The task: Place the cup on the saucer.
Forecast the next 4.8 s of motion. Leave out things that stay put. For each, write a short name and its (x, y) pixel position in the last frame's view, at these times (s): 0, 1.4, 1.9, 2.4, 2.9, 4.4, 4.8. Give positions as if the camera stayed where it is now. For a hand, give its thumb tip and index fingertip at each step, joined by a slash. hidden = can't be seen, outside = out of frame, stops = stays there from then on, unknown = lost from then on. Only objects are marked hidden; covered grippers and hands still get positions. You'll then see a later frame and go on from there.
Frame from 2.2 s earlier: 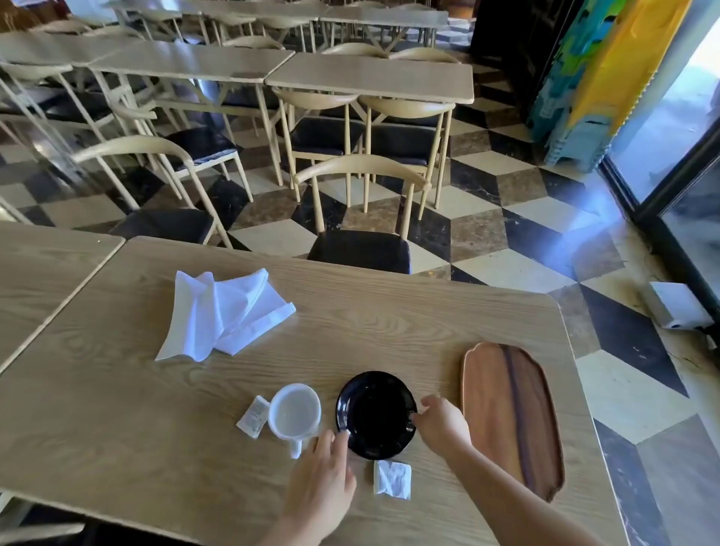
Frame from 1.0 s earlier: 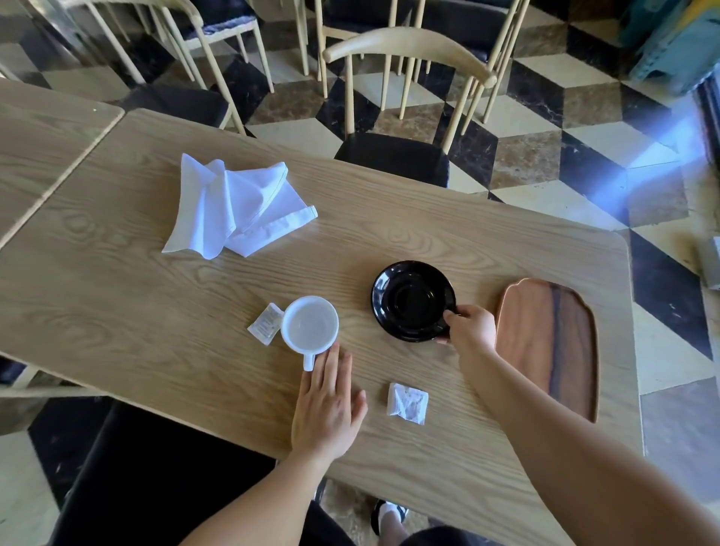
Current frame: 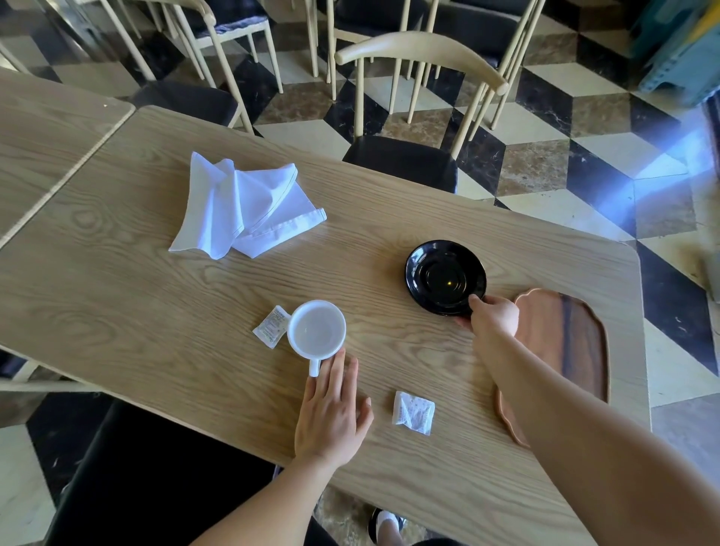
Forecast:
white cup: (316, 331) (320, 326) (322, 324) (402, 278) (451, 268) stops
left hand: (364, 399)/(350, 365) (275, 361)/(260, 342) (273, 362)/(260, 342) (273, 363)/(259, 342) (273, 363)/(259, 343) (274, 363)/(259, 341) (267, 356)/(250, 335)
right hand: (474, 298)/(468, 300) (306, 360)/(330, 373) (339, 349)/(344, 353) (410, 305)/(414, 314) (457, 289)/(459, 300) (438, 287)/(448, 299) (430, 286)/(438, 293)

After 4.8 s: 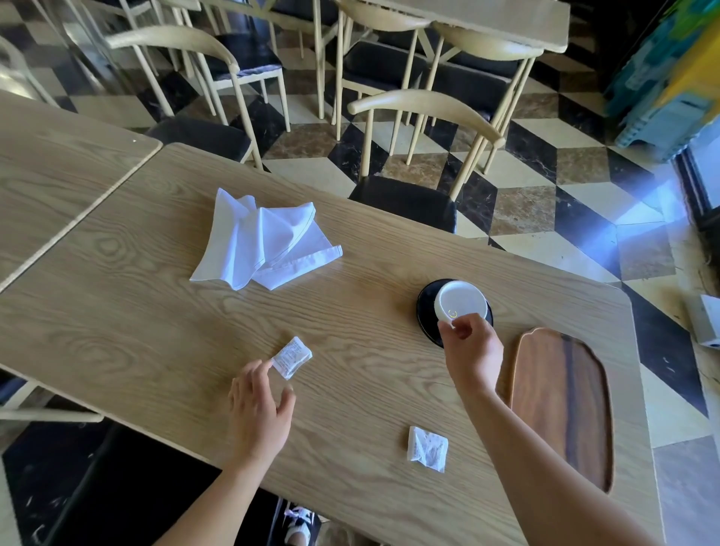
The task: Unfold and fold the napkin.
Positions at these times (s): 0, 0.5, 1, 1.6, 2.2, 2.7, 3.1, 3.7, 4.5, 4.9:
white cloth napkin: (261, 242) (261, 242) (262, 240) (284, 252) (267, 284) (256, 309) (289, 345) (303, 357) (297, 326) (301, 322)
left hand: (286, 387)/(269, 366) (244, 327)/(228, 304) (220, 270)/(218, 280) (145, 267)/(141, 256) (160, 334)/(151, 321) (154, 330)/(133, 331) (151, 366)/(150, 349) (228, 278)/(215, 261) (204, 231)/(209, 219) (220, 265)/(214, 243)
right hand: (444, 323)/(452, 330) (345, 290)/(348, 281) (314, 265)/(328, 251) (381, 257)/(377, 240) (299, 301)/(309, 307) (330, 337)/(325, 298) (386, 424)/(370, 425) (384, 274)/(390, 268) (389, 259)/(390, 247) (378, 274)/(387, 247)

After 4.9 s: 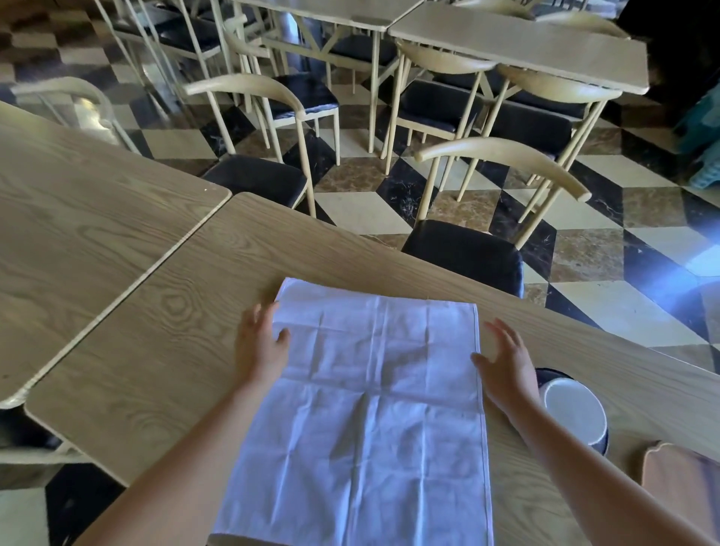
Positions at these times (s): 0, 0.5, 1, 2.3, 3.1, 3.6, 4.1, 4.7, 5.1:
white cloth napkin: (369, 400) (369, 400) (369, 400) (362, 408) (364, 378) (365, 351) (368, 352) (369, 350) (368, 345)
left hand: (288, 336)/(283, 311) (327, 383)/(309, 350) (251, 498)/(258, 466) outside (235, 366)/(235, 357) (268, 296)/(266, 289) (277, 293)/(277, 291) (277, 292)/(272, 286) (302, 350)/(292, 322)
right hand: (465, 361)/(475, 328) (418, 411)/(431, 367) (443, 531)/(443, 517) (484, 528)/(482, 527) (484, 376)/(483, 379) (464, 304)/(462, 308) (462, 301)/(458, 305) (456, 298)/(461, 301) (369, 348)/(375, 316)

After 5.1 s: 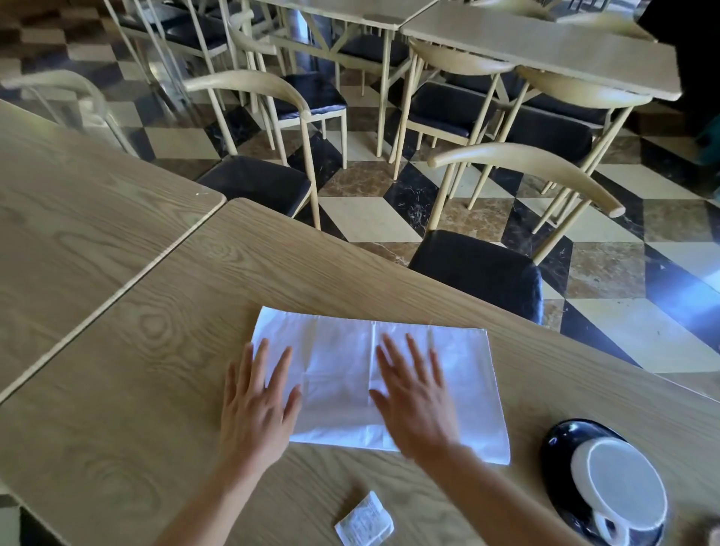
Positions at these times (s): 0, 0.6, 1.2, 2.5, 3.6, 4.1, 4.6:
white cloth napkin: (371, 384) (371, 384) (373, 388) (430, 382) (434, 390) stops
left hand: (295, 388)/(284, 352) (305, 401)/(283, 362) (256, 414)/(235, 425) (483, 424)/(494, 412) (419, 397)/(390, 352) (423, 372)/(395, 325) (408, 432)/(382, 394)
right hand: (374, 389)/(382, 350) (427, 423)/(461, 386) (431, 427)/(463, 380) (471, 339)/(480, 353) (444, 389)/(473, 348) (443, 387)/(473, 351) (460, 416)/(477, 375)

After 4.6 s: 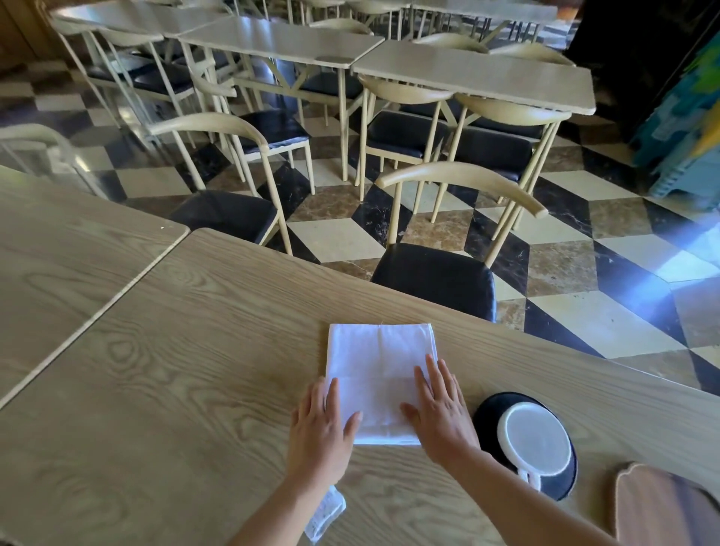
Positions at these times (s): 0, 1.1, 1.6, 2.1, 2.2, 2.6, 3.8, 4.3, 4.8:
white cloth napkin: (380, 381) (373, 397) (364, 408) (365, 403) (366, 398) (366, 386) (363, 385) stops
left hand: (356, 420)/(333, 389) (320, 421)/(317, 407) (305, 429)/(308, 423) (298, 434)/(307, 421) (306, 415)/(308, 415) (312, 376)/(312, 379) (355, 393)/(345, 356) (315, 395)/(299, 388) (323, 394)/(307, 403)
right hand: (405, 402)/(419, 364) (426, 437)/(433, 425) (421, 450)/(429, 436) (431, 433)/(422, 426) (426, 411)/(426, 419) (422, 371)/(423, 376) (382, 389)/(408, 357) stops

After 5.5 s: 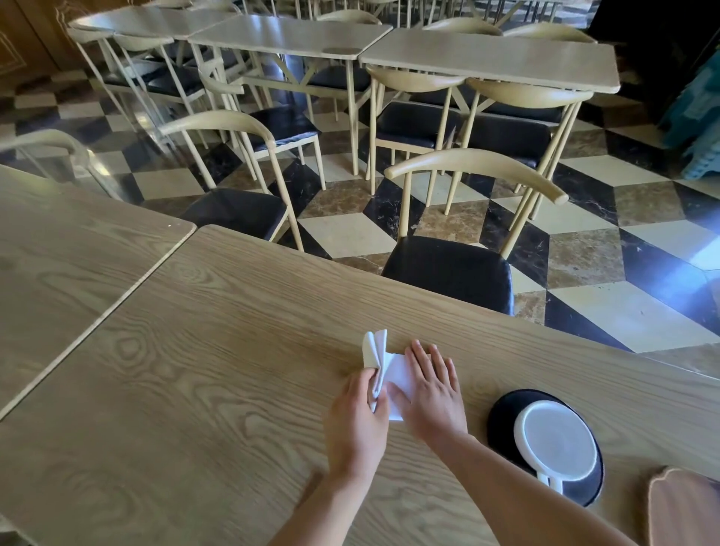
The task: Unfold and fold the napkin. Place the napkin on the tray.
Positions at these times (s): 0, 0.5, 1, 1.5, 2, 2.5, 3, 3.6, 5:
white cloth napkin: (388, 377) (369, 377) (373, 376) (381, 373) (401, 371) (403, 368) (419, 372) hidden (448, 406)
left hand: (382, 392)/(375, 375) (345, 389)/(341, 377) (334, 393)/(337, 390) (337, 382)/(344, 371) (396, 379)/(385, 352) (429, 397)/(439, 389) (421, 383)/(413, 349) (420, 394)/(397, 349) (425, 413)/(414, 419)
right hand: (391, 378)/(413, 346) (382, 358)/(408, 355) (365, 359)/(363, 345) (373, 379)/(365, 365) (442, 372)/(430, 377) (437, 364)/(436, 390) (434, 376)/(428, 370) (404, 370)/(423, 336) (461, 399)/(484, 412)

